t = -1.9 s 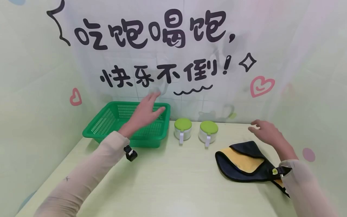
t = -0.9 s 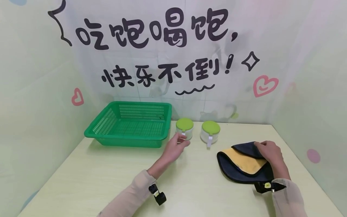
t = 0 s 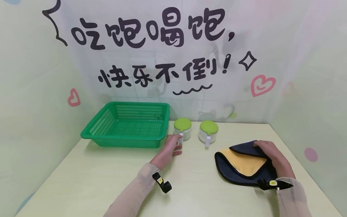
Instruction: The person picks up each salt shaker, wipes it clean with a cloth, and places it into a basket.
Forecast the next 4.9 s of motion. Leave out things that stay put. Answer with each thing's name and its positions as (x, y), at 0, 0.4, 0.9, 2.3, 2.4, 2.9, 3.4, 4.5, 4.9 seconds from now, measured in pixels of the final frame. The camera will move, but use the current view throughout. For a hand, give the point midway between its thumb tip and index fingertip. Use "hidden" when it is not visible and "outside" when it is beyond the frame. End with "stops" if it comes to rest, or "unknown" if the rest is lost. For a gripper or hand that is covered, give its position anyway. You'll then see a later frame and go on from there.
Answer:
white salt shaker with green lid: (183, 129) (183, 129) (182, 129) (184, 127) (186, 126) (190, 122) (197, 124) (201, 126) (201, 126)
navy and yellow cloth: (245, 163) (245, 162) (247, 154) (244, 150) (243, 149) (233, 153) (221, 160) (221, 172) (218, 167)
left hand: (175, 136) (176, 137) (178, 137) (177, 132) (178, 132) (181, 130) (186, 133) (189, 135) (190, 136)
right hand: (249, 142) (248, 139) (245, 129) (240, 125) (238, 125) (224, 129) (207, 137) (200, 149) (201, 143)

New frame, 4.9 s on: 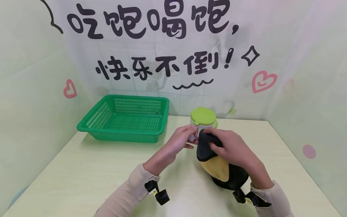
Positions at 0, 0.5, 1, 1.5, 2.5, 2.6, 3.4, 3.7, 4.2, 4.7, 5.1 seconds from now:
navy and yellow cloth: (219, 163) (220, 167) (223, 167) (221, 163) (222, 162) (222, 162) (225, 168) (223, 162) (226, 169) (226, 167) (225, 162)

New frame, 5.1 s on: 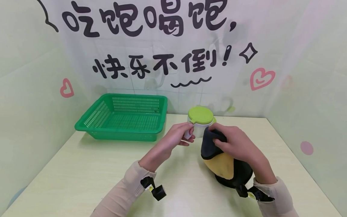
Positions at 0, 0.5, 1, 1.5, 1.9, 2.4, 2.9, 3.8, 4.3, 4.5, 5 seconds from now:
left hand: (187, 130) (186, 129) (186, 129) (185, 129) (185, 129) (182, 129) (181, 129) (177, 127) stops
right hand: (206, 135) (205, 141) (206, 136) (206, 137) (205, 141) (205, 142) (206, 137) (204, 142) (205, 139) (205, 139) (204, 142)

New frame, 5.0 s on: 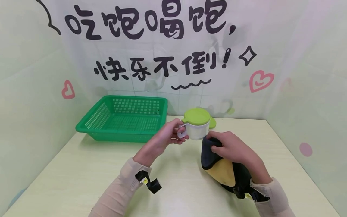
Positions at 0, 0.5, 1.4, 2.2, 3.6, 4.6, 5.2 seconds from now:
white salt shaker with green lid: (197, 124) (197, 126) (196, 124) (197, 127) (200, 128) (201, 129) (203, 132)
navy and yellow cloth: (223, 168) (223, 167) (225, 167) (224, 161) (227, 159) (227, 163) (228, 157)
right hand: (204, 143) (205, 142) (207, 142) (209, 135) (212, 132) (210, 136) (215, 128)

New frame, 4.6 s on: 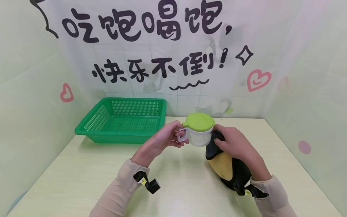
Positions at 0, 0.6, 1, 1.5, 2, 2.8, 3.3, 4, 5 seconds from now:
white salt shaker with green lid: (200, 129) (201, 132) (202, 132) (202, 133) (204, 137) (205, 138) (205, 138) (205, 138) (209, 157)
navy and yellow cloth: (226, 162) (227, 156) (226, 156) (224, 161) (227, 158) (228, 165) (227, 158) (229, 162) (231, 169)
left hand: (175, 131) (177, 133) (176, 133) (176, 133) (177, 135) (177, 135) (177, 136) (177, 135) (182, 144)
right hand: (208, 135) (213, 128) (213, 129) (209, 134) (210, 130) (209, 139) (213, 129) (212, 133) (202, 140)

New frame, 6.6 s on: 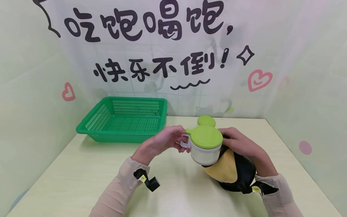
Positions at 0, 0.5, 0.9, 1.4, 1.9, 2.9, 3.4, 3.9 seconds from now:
white salt shaker with green lid: (206, 145) (209, 150) (208, 152) (205, 141) (200, 133) (199, 125) (195, 124) (185, 116)
navy and yellow cloth: (230, 168) (230, 163) (228, 169) (227, 166) (228, 161) (211, 167) (217, 162) (240, 149)
left hand: (179, 137) (181, 140) (180, 140) (177, 135) (174, 130) (180, 131) (177, 130) (164, 122)
right hand: (208, 140) (206, 132) (201, 141) (208, 139) (210, 133) (195, 139) (204, 133) (231, 120)

